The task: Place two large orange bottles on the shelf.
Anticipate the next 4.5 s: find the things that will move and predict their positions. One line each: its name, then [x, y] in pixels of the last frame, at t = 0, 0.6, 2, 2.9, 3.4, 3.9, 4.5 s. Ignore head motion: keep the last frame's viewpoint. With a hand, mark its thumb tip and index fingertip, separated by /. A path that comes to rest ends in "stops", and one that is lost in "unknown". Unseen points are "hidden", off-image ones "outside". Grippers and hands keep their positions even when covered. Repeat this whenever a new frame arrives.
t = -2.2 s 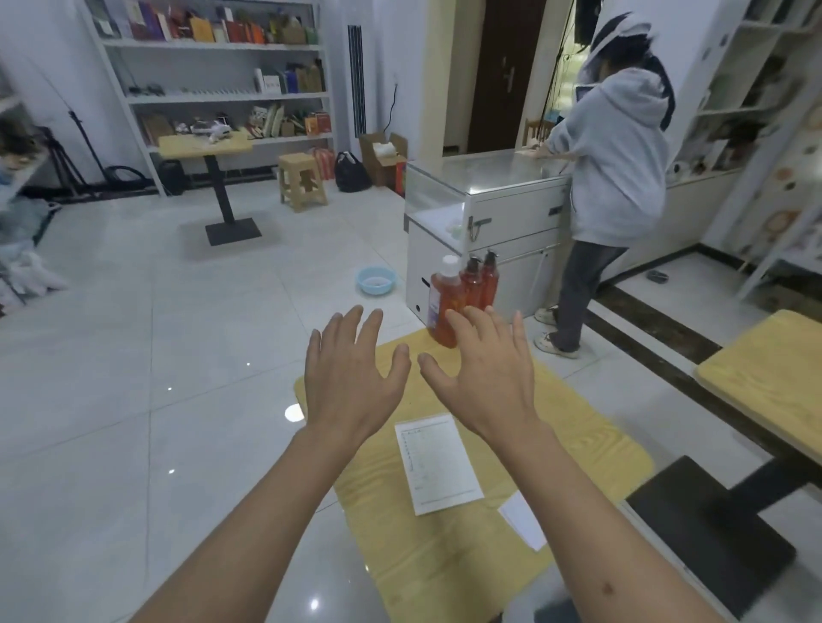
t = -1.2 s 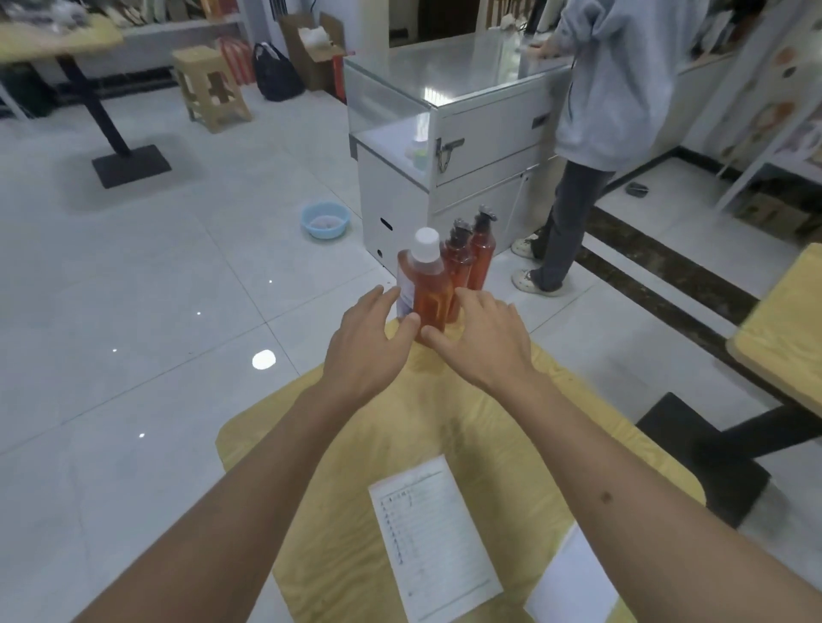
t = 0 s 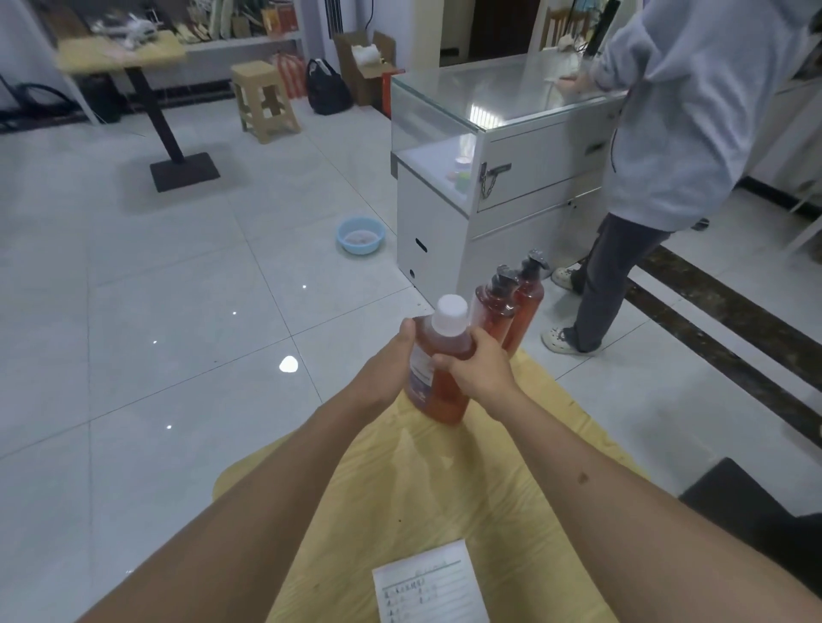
orange bottle with purple label: [441, 366] [382, 386] hidden hidden hidden hidden hidden
left hand: [408, 317]/[435, 319] [322, 341]/[325, 325] unknown
right hand: [434, 359]/[452, 338] [367, 382]/[383, 342] unknown

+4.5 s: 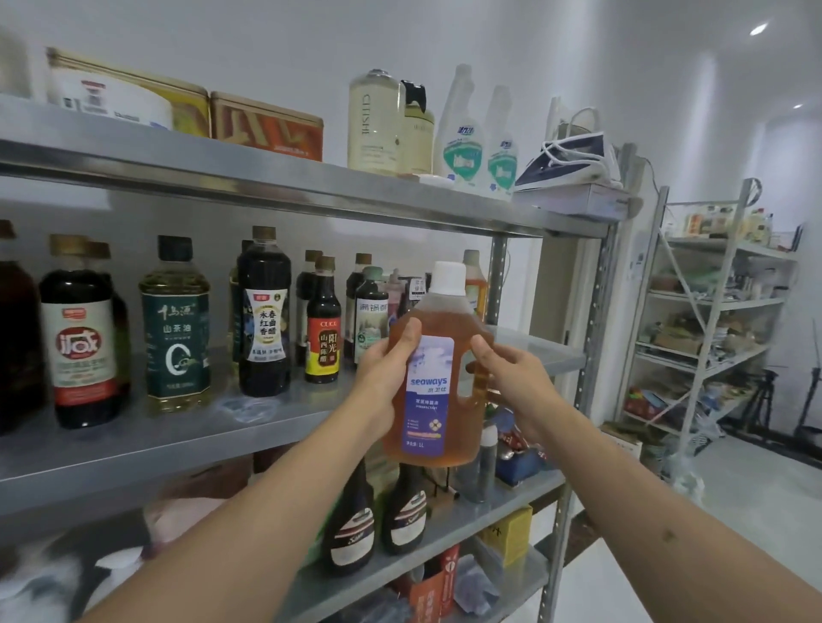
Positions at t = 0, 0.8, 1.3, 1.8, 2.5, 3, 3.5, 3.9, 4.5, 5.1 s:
orange bottle with purple label: [438, 376] [500, 315] [500, 310] [491, 313] [483, 311] [487, 311] stops
left hand: [422, 325]/[423, 345] [471, 284]/[485, 293] [479, 287]/[492, 289] [472, 291]/[481, 289] [471, 285]/[470, 287] [483, 290]/[476, 299] [485, 301]/[478, 307] [519, 320]/[519, 327] [639, 373]/[600, 350] outside/[761, 551]
right hand: [471, 335]/[475, 344] [527, 290]/[518, 295] [522, 289]/[514, 294] [508, 292]/[504, 296] [501, 294]/[494, 297] [508, 294]/[503, 299] [526, 304]/[525, 309] [564, 323]/[568, 324] [686, 397]/[702, 385] outside

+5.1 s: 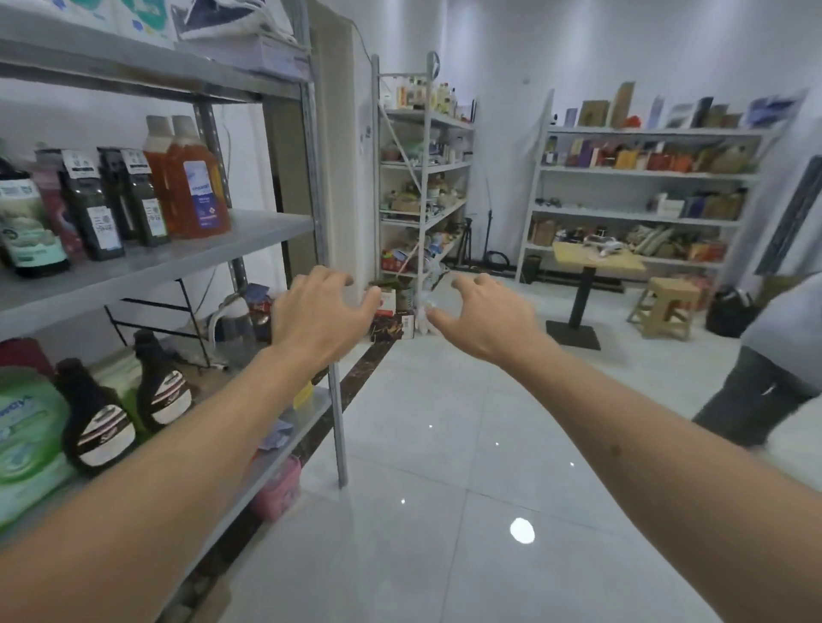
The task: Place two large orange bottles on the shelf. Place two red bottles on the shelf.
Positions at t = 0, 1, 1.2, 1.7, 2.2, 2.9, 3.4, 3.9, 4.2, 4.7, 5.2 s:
left hand: [378, 285]/[351, 286] outside outside unknown
right hand: [426, 303]/[454, 283] outside outside unknown

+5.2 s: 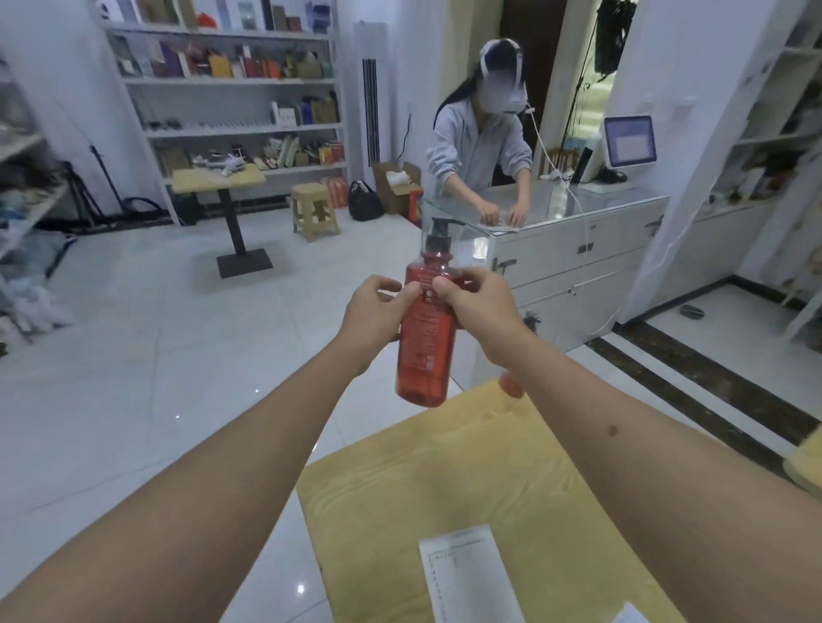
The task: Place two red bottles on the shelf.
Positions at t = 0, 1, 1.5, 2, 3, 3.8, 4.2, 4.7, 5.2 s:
red pump bottle: [428, 328] outside hidden hidden hidden hidden outside outside outside
right hand: [435, 282]/[441, 279] outside unknown

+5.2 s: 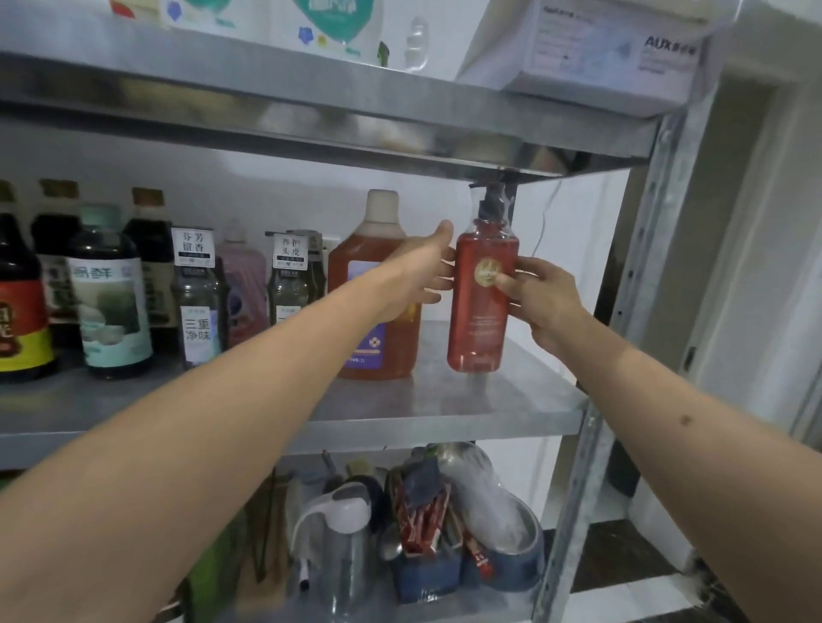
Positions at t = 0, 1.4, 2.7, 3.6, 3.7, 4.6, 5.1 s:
red pump bottle: [482, 293] [464, 295] [445, 299] [445, 299] [445, 299] [445, 299] hidden
left hand: [452, 221]/[462, 259] [462, 229]/[481, 265] [403, 306]/[426, 342] outside unknown
right hand: [490, 279]/[506, 263] [474, 296]/[472, 282] [446, 332]/[468, 349] unknown

